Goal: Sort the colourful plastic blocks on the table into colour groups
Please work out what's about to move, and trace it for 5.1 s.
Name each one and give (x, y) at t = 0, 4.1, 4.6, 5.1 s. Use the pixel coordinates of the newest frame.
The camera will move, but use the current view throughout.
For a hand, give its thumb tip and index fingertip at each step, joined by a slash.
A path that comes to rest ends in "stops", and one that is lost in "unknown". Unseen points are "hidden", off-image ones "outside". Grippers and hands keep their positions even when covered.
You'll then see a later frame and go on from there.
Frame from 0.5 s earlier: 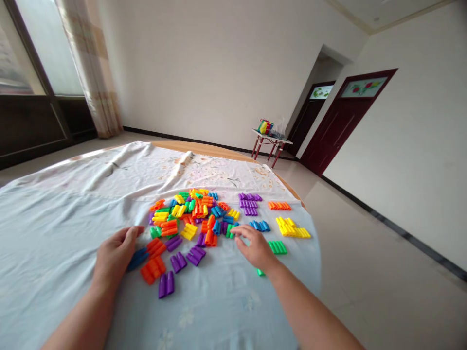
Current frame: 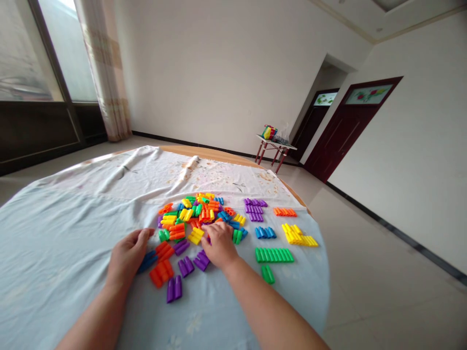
yellow ridged block: (196, 235) (301, 227) stops
right hand: (204, 239)/(200, 230) (306, 230)/(301, 224) unknown

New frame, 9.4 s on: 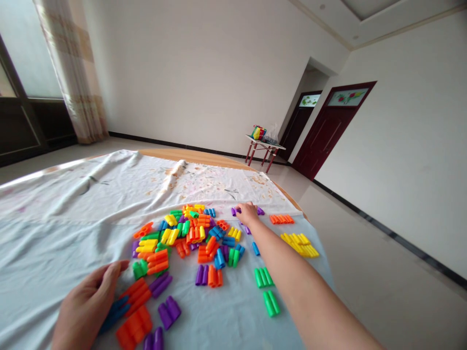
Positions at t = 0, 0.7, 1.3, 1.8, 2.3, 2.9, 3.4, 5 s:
orange ridged block: (215, 277) (215, 277) (215, 277) (215, 277) (215, 277) (220, 340) (219, 335) (212, 323)
blue two-tube block: (220, 259) (220, 259) (220, 259) (220, 259) (205, 297) (214, 322) (210, 317) (196, 299)
right hand: (238, 212)/(236, 210) (207, 233)/(210, 222) (219, 220)/(222, 214) (223, 218)/(224, 213) (204, 276)/(201, 264) (202, 312)/(190, 296) (197, 318)/(190, 301) (194, 318)/(197, 283)

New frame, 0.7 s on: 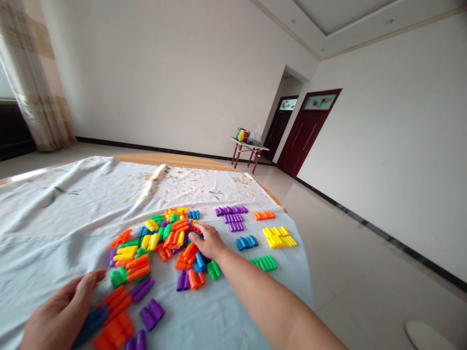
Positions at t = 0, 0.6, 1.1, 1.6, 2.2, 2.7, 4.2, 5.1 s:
orange ridged block: (196, 279) (196, 279) (196, 279) (196, 279) (199, 325) (199, 323) (196, 319) (196, 319)
blue two-tube block: (200, 262) (200, 262) (200, 262) (183, 287) (193, 309) (190, 307) (178, 296) (193, 273)
blue two-tube block: (211, 253) (211, 253) (211, 253) (211, 253) (211, 253) (211, 253) (211, 253) (213, 273)
right hand: (191, 235)/(193, 225) (203, 222)/(206, 216) (207, 219)/(208, 215) (187, 276)/(184, 265) (186, 310)/(173, 296) (181, 316)/(172, 301) (177, 316)/(180, 283) (199, 278)/(199, 270)

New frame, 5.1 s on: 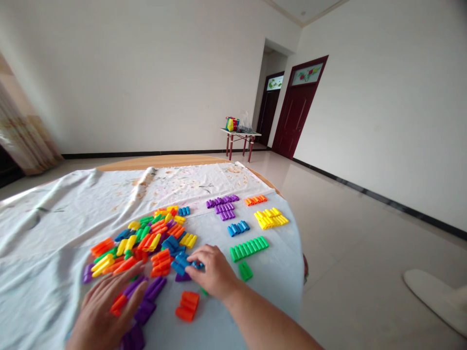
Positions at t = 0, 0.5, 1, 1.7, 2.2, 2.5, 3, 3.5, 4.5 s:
blue two-tube block: (180, 266) (197, 262) stops
blue two-tube block: (196, 263) (209, 253) (209, 253) (208, 251) (219, 234) (223, 233) stops
right hand: (187, 270)/(186, 263) (213, 251)/(215, 248) (239, 230)/(235, 231) (212, 256)/(201, 247) (223, 238)/(213, 230) (227, 236)/(217, 229) (231, 223)/(224, 214) (244, 235)/(242, 221) (235, 254)/(232, 246)

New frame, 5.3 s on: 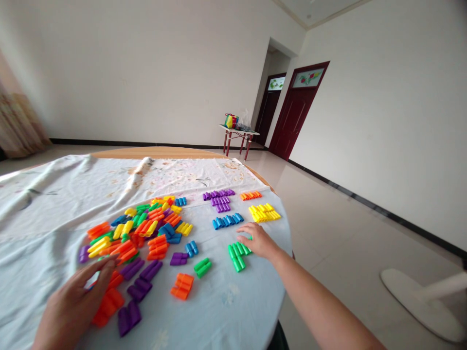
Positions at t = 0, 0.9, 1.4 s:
right hand: (238, 239)/(236, 234) (221, 243)/(216, 240) (185, 274)/(183, 266)

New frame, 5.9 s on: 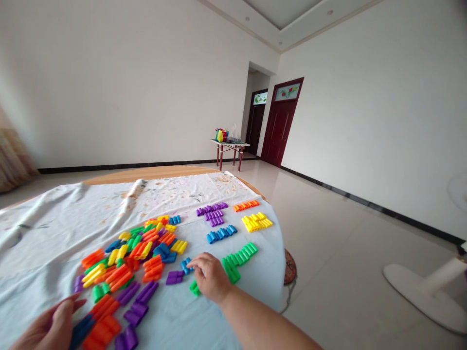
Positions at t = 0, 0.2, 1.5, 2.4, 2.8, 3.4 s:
orange ridged block: (153, 268) (153, 268) (147, 276) (164, 297) (175, 297) hidden
right hand: (197, 268)/(185, 268) (197, 270)/(185, 269) (161, 273)/(149, 265) (164, 293)/(155, 287) (179, 271)/(170, 269) (150, 342)/(140, 326)

